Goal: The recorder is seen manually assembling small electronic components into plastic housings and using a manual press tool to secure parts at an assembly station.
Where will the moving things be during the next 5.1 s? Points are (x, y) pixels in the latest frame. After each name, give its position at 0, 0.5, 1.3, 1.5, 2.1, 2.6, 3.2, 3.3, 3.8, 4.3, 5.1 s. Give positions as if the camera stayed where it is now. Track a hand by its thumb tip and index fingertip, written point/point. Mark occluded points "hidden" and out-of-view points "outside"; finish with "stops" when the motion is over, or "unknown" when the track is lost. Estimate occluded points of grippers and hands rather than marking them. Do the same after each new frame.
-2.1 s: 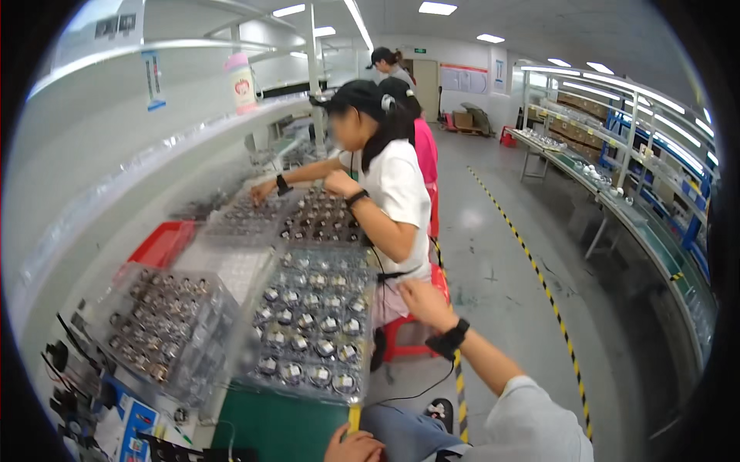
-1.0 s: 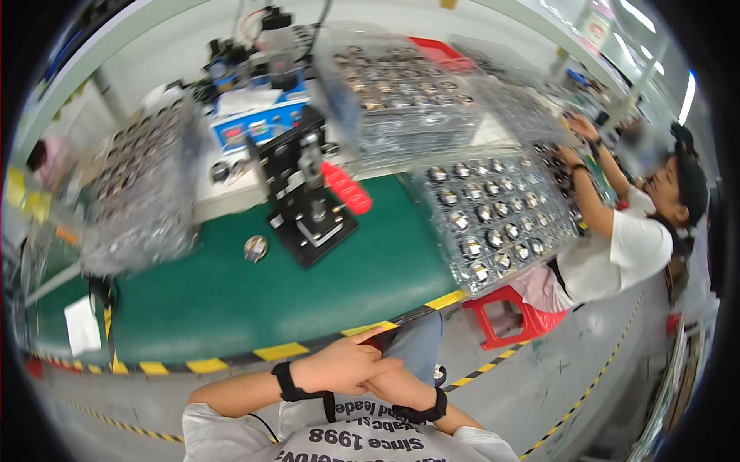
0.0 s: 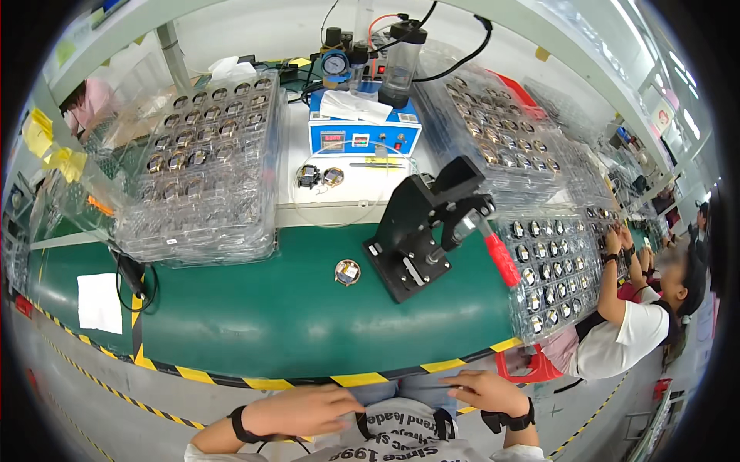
round gold-rimmed electronic housing: (347, 271) (344, 287) (338, 277) stops
red-handled press lever: (503, 260) (503, 260) (503, 260) (503, 260) (503, 260) (503, 260) (503, 260) (503, 260) (503, 260) (503, 260) (466, 167)
left hand: (347, 425)/(357, 410) (349, 305)/(359, 283) (344, 288)/(340, 254) (344, 294)/(339, 257) (405, 340)/(415, 309) outside (353, 423)/(334, 419) (341, 426)/(332, 427) outside (212, 451)/(191, 442) (472, 178)/(452, 179)
right hand: (451, 396)/(439, 383) (444, 322)/(457, 302) (438, 318)/(455, 284) (446, 340)/(451, 314) (435, 337)/(433, 319) (439, 341)/(428, 335) (445, 326)/(437, 325) (445, 327)/(437, 325) (438, 337)/(429, 332) (454, 311)/(448, 303) (409, 291)/(415, 276)

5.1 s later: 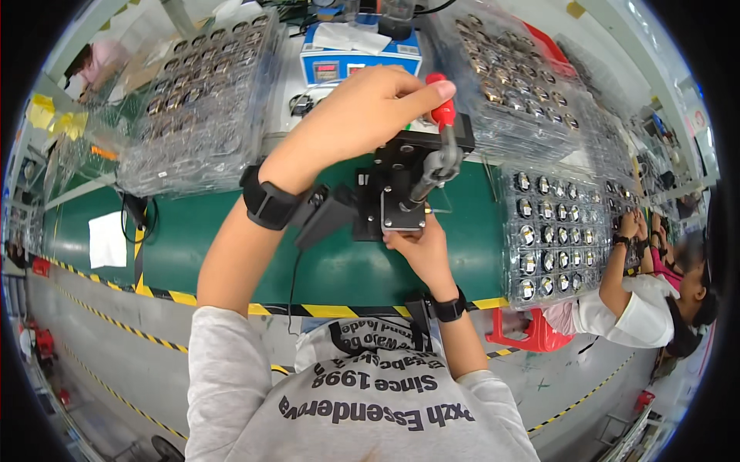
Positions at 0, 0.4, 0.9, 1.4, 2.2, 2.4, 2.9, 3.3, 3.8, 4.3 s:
round gold-rimmed electronic housing: (320, 207) (320, 207) (319, 210) (352, 247) (351, 255) stops
round gold-rimmed electronic housing: hidden hidden (414, 250) (421, 254) (399, 266) (394, 271) (389, 271) (399, 273) stops
metal tweezers: hidden hidden hidden hidden hidden hidden (488, 236) (456, 280) (436, 283) (445, 276)
left hand: (444, 111)/(427, 113) (314, 211)/(312, 181) (328, 231)/(326, 200) (352, 260)/(352, 231) (405, 261)/(412, 258) (402, 263)/(410, 261) (395, 269)/(402, 252) (402, 272)/(411, 253) (405, 274)/(415, 256) (402, 279)/(412, 259)
right hand: (391, 230)/(401, 215) (379, 225)/(389, 227) (405, 257)/(411, 239) (417, 261)/(421, 236) (438, 239)/(442, 244) (481, 186)/(483, 179) (483, 248)/(490, 223) (439, 282)/(446, 259) (418, 280)/(420, 267) (422, 274)/(424, 263)

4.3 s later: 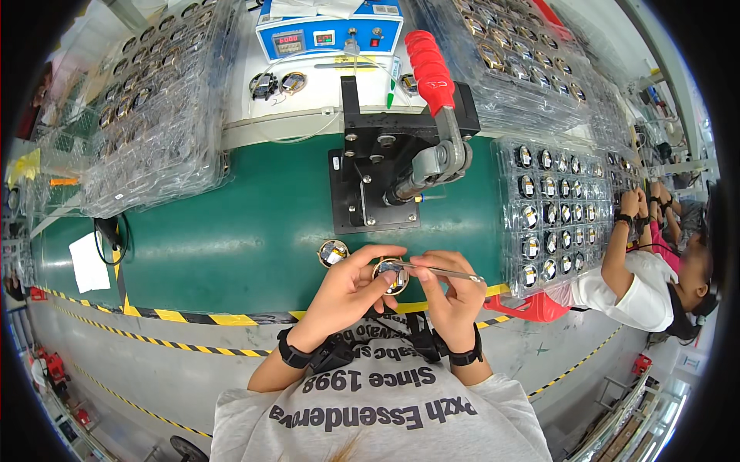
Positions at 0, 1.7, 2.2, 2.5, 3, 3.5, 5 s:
round gold-rimmed electronic housing: (334, 253) (334, 255) (326, 252) (314, 264) (360, 276) (373, 278) (297, 235)
red-handled press lever: (430, 72) (548, 135) (547, 177) (442, 226) (438, 264) stops
metal tweezers: (442, 273) hidden hidden (419, 319) (434, 286) (419, 290) (481, 241)
left hand: (394, 277)/(403, 253) (339, 272)/(320, 237) (335, 257)/(324, 234) (321, 259)/(322, 238) (367, 281)/(375, 252) (378, 286)/(389, 255) (296, 226)/(315, 220)
right hand: (415, 271)/(418, 260) (432, 107)/(475, 28) (422, 183)/(501, 192) (395, 287)/(424, 268) (447, 279)/(426, 280) (400, 294)/(412, 280) (474, 228)/(471, 232)

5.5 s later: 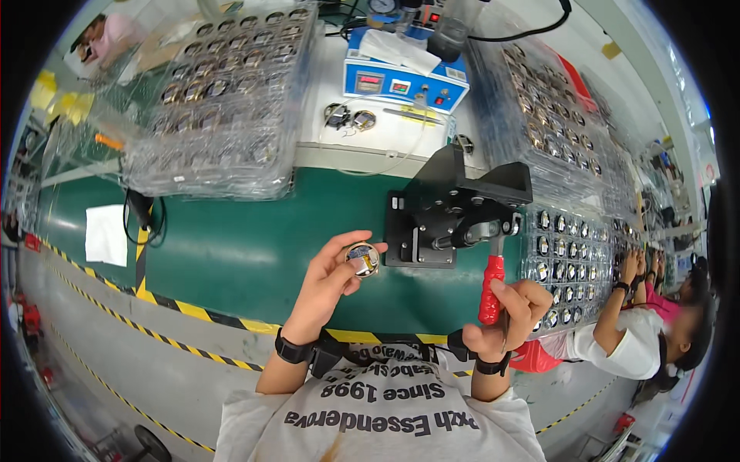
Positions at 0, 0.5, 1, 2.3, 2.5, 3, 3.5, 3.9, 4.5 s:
round gold-rimmed electronic housing: (362, 260) (379, 257) (403, 247) hidden hidden hidden hidden hidden hidden
round gold-rimmed electronic housing: hidden hidden hidden (389, 276) (471, 343) (569, 116) hidden hidden hidden
red-handled press lever: (491, 290) (555, 264) (515, 170) (490, 293) stops
metal tweezers: (505, 329) (526, 232) (527, 115) (495, 371) (521, 363) (591, 100) hidden hidden hidden
left hand: (355, 259)/(366, 235) (385, 272)/(379, 239) (418, 262)/(412, 231) (405, 300)/(384, 243) (456, 346)/(489, 326) (329, 287)/(319, 261) (297, 288)/(289, 278) (293, 282)/(287, 273) (275, 252)/(271, 235)
right hand: (467, 322)/(500, 280) (559, 261)/(553, 225) (514, 110)/(521, 134) (455, 346)/(477, 316) (477, 355)/(494, 323) (578, 116)/(576, 114) (495, 41)/(503, 39) (475, 57)/(480, 47) (568, 111)/(561, 100)

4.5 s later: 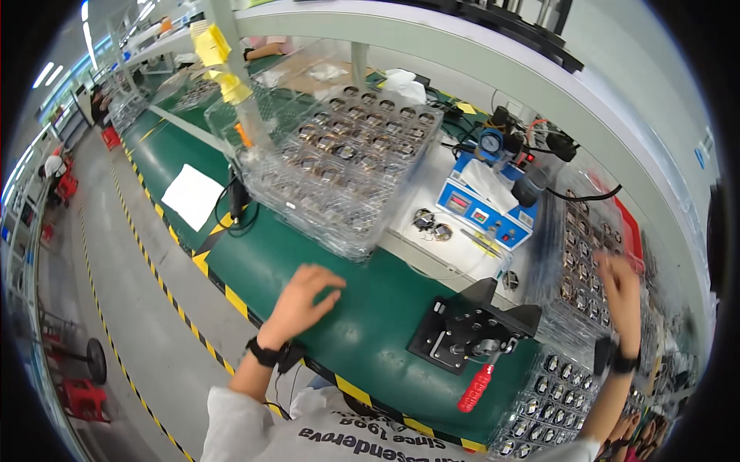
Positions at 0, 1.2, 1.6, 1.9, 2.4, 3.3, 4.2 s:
left hand: (340, 295)/(345, 282) (315, 218)/(326, 195) (314, 138)/(321, 128) (305, 145)/(315, 132) (305, 134)/(317, 122) (316, 141)/(327, 125) (346, 165)/(353, 151)
right hand: (605, 272)/(603, 261) (454, 420)/(458, 411) (450, 423)/(461, 413) stops

